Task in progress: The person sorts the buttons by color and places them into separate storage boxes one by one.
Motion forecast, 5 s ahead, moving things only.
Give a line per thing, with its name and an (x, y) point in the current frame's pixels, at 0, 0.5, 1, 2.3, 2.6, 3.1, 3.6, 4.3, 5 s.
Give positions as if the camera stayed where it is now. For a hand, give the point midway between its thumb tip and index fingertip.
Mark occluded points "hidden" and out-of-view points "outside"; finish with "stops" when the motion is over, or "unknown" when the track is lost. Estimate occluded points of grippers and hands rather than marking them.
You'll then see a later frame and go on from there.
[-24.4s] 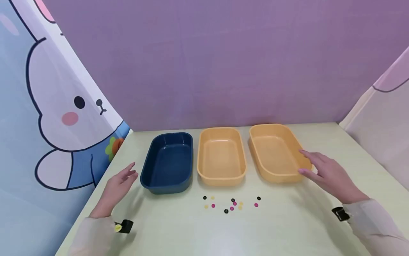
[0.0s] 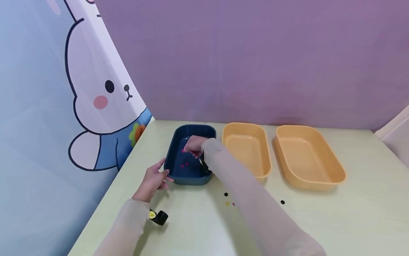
pink button: (183, 151) (187, 154) (189, 160) stops
right hand: (184, 153) (188, 152) (199, 155) (233, 207) stops

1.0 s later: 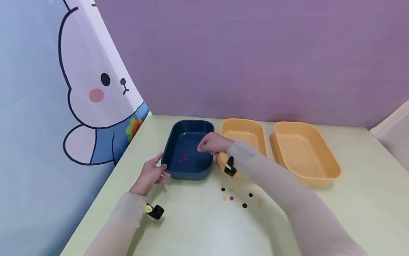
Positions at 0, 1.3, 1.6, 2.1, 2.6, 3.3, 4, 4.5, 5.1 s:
pink button: (231, 198) (231, 198) (231, 198) (231, 198) (231, 200) (231, 201) (231, 201) (227, 194) (222, 181)
right hand: (197, 151) (229, 202) (230, 203) (229, 203) (231, 203) (230, 204) (229, 203) (226, 197) (219, 185)

